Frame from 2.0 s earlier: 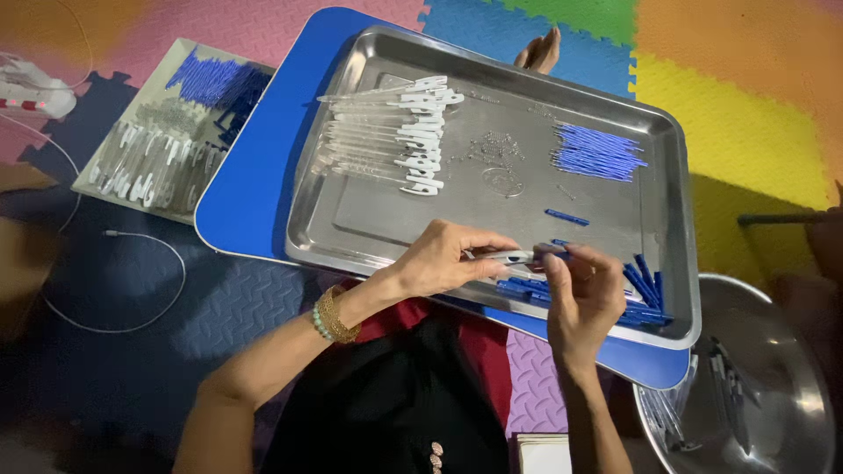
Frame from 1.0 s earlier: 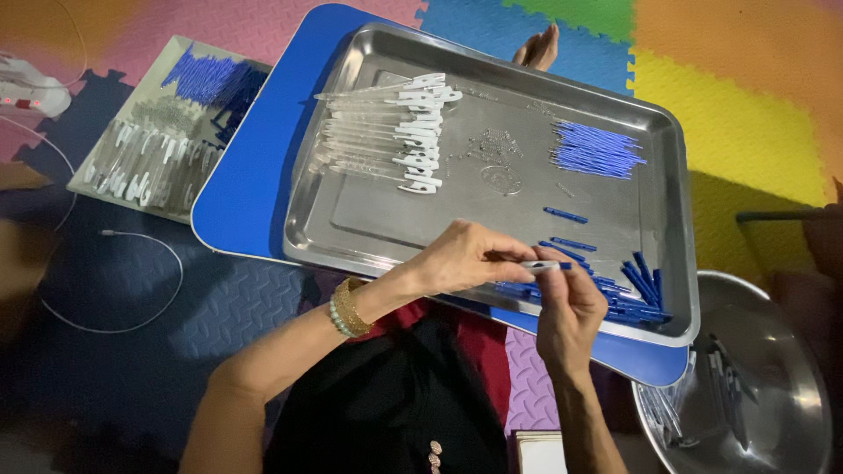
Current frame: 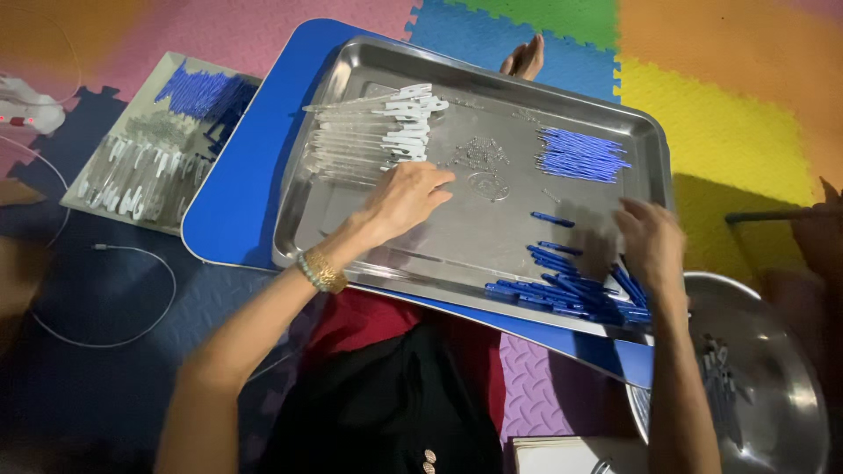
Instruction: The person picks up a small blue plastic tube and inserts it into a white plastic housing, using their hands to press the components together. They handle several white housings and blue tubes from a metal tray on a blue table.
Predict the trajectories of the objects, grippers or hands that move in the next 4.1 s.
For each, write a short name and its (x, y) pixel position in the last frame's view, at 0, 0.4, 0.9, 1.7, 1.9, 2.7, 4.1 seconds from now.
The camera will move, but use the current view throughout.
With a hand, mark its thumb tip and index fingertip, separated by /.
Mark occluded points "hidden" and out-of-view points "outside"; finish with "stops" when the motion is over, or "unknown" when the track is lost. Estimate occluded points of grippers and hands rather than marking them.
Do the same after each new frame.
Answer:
thin blue ink refill: hidden hidden (579, 206) (570, 226) (560, 227) (556, 228) (504, 235)
left hand: (449, 195)/(440, 194) (420, 200)/(426, 189) (459, 216)/(462, 213) (532, 207)/(532, 206) (525, 209)/(525, 206) (550, 211)/(560, 205) (414, 193)/(418, 189)
right hand: (621, 213)/(624, 201) (569, 191)/(576, 178) (584, 221)/(594, 217) (584, 239)/(588, 235) (572, 238)/(576, 233) (561, 239)/(558, 227) (530, 252)/(508, 239)

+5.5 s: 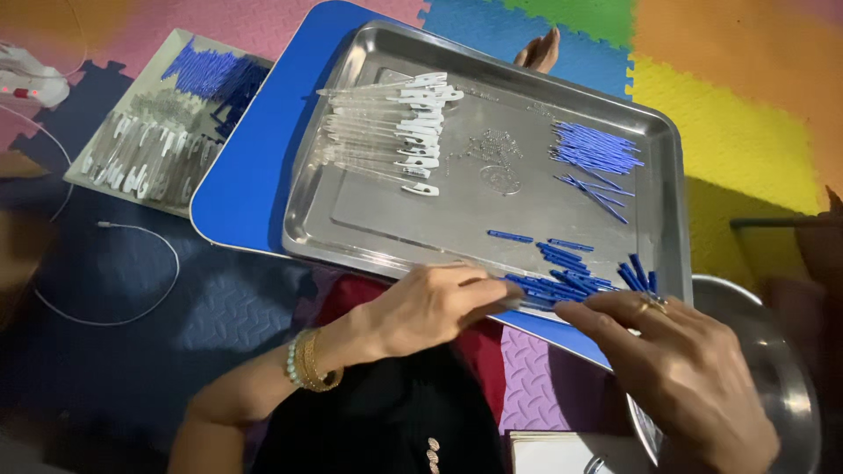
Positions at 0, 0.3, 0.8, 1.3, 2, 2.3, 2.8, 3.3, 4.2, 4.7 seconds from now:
clear pen housing with white clip: (481, 308) (495, 327) (453, 314) (456, 293) (462, 306) (462, 305) (463, 306) (466, 308) (476, 308) (477, 301)
small blue plastic tube: (510, 236) (510, 236) (504, 240) (516, 256) (505, 300) (511, 299) (517, 300) (520, 301) (528, 304) (529, 287)
left hand: (502, 311)/(513, 293) (514, 337)/(534, 304) (477, 303)/(489, 274) (472, 294)/(484, 273) (476, 315)/(491, 293) (480, 314)/(497, 291) (485, 317)/(501, 296) (486, 320)/(508, 296) (487, 323)/(506, 297) (492, 313)/(508, 281)
right hand: (609, 331)/(560, 305) (579, 366)/(535, 281) (503, 244)/(508, 233) (515, 267)/(510, 257) (509, 307)/(499, 299) (511, 304)/(513, 283) (531, 301)/(535, 288) (533, 305)/(544, 291) (543, 304)/(553, 296) (545, 302)/(541, 287)

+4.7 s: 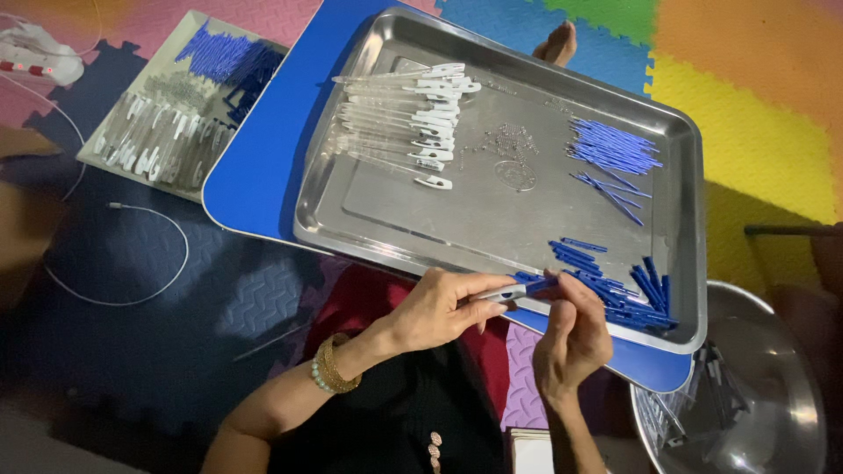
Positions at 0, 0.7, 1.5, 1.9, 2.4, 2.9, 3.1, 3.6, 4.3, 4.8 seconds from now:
small blue plastic tube: (541, 284) (538, 296) (549, 296) (580, 293) (541, 292) (541, 296) (543, 296) (542, 303) (554, 309) (571, 309)
left hand: (502, 309)/(519, 278) (507, 314)/(525, 285) (509, 316)/(532, 284) (506, 322)/(535, 292) (496, 314)/(520, 286) (498, 316)/(520, 291) (500, 315)/(524, 288) (502, 319)/(532, 291) stops
right hand: (557, 301)/(554, 285) (540, 295)/(538, 292) (565, 295)/(550, 291) (613, 287)/(600, 283) (572, 285)/(574, 279) (564, 291)/(568, 282) (569, 299)/(561, 280) (556, 299)/(558, 289) (560, 305)/(566, 308) (594, 301)/(598, 312)

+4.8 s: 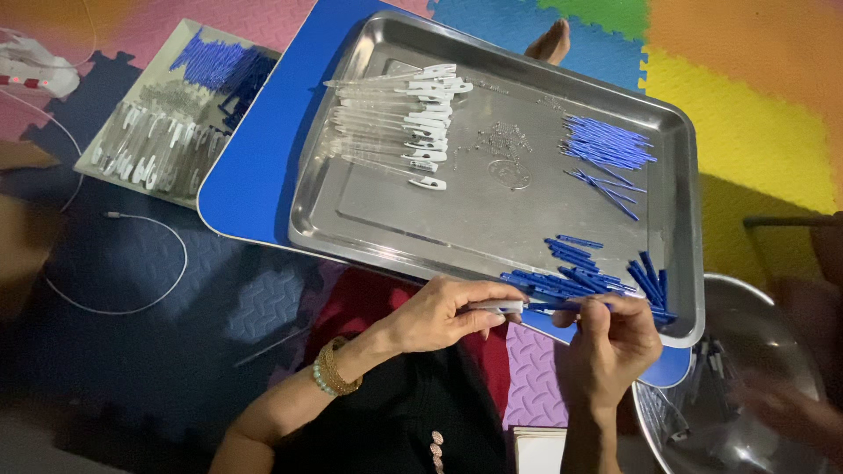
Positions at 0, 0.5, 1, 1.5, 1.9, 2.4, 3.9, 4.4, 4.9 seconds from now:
clear pen housing with white clip: (487, 307) (479, 306) (478, 306) (480, 309) (488, 312) (488, 313) (502, 309) (504, 304) (498, 292)
small blue plastic tube: (566, 305) (544, 303) (539, 302) (538, 307) (543, 310) (539, 312) (545, 308) hidden hidden
left hand: (501, 322)/(526, 294) (505, 321)/(526, 292) (502, 316)/(524, 292) (504, 323)/(526, 300) (509, 328)/(527, 297) (511, 331)/(529, 298) (507, 324)/(525, 303) (504, 321)/(522, 296) (505, 305)/(524, 288)
right hand: (589, 297)/(593, 308) (568, 298)/(574, 307) (566, 302)/(563, 288) (560, 308)/(558, 297) (562, 310)/(564, 299) (547, 308)/(560, 302) (550, 306)/(550, 307) (540, 299)/(543, 305) (535, 299)/(532, 272)

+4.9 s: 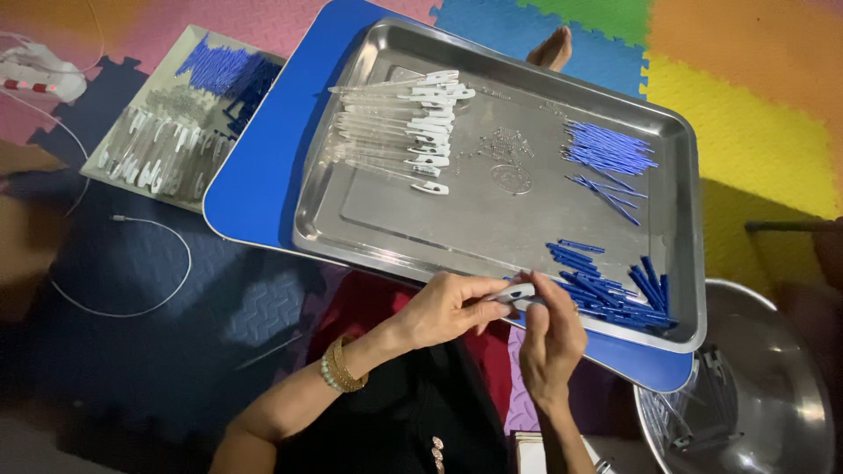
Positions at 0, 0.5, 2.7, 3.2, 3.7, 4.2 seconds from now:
clear pen housing with white clip: (501, 296) (518, 303) hidden hidden hidden hidden
thin blue ink refill: hidden hidden (480, 159) (549, 206) (530, 251) (514, 257)
left hand: (507, 308)/(526, 292) (518, 313)/(531, 310) unknown
right hand: (538, 303)/(535, 276) (536, 307)/(519, 292) (497, 170)/(498, 167) (563, 234)/(563, 226) (549, 269)/(545, 257) (549, 280)/(539, 268)

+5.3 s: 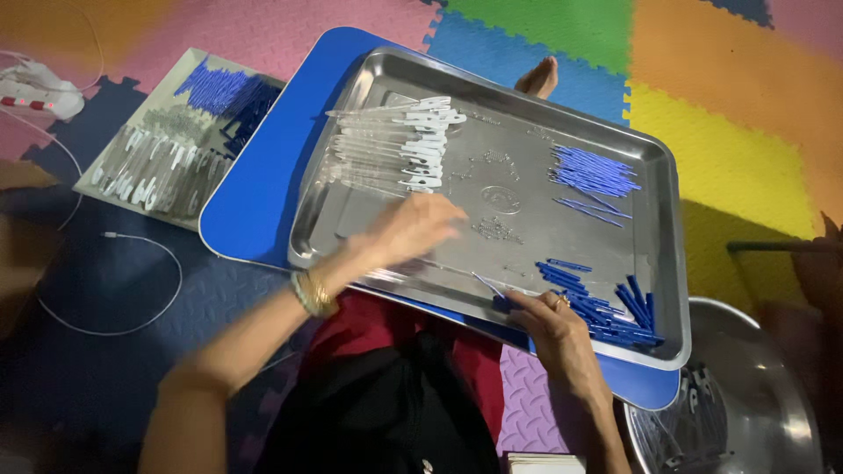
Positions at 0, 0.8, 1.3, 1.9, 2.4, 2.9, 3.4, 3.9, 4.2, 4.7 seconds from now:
clear pen housing with white clip: hidden (449, 263) (478, 313) (470, 341) (468, 319) (470, 318) (466, 322) (464, 324) (469, 331) (477, 326)
thin blue ink refill: (494, 288) (506, 284) (526, 324) hidden hidden hidden hidden hidden hidden hidden
small blue plastic tube: hidden hidden hidden hidden (564, 276) (527, 315) (523, 322) (521, 326) (522, 331) (536, 322)
left hand: (453, 235)/(459, 227) (457, 276)/(469, 262) (471, 315)/(488, 305) (484, 340)/(508, 311) (484, 329)/(502, 296) (480, 330)/(504, 305) (475, 331)/(502, 311) (474, 336)/(501, 315) (477, 341)/(508, 320) (484, 342)/(503, 314)
right hand: (516, 319)/(505, 298) (557, 331)/(523, 294) (551, 349)/(542, 322) (564, 278)/(563, 269) (576, 291)/(570, 280) (548, 334)/(543, 312) (541, 338)/(536, 315) (542, 343)/(533, 319) (537, 344)/(530, 324) (561, 323)/(558, 309)

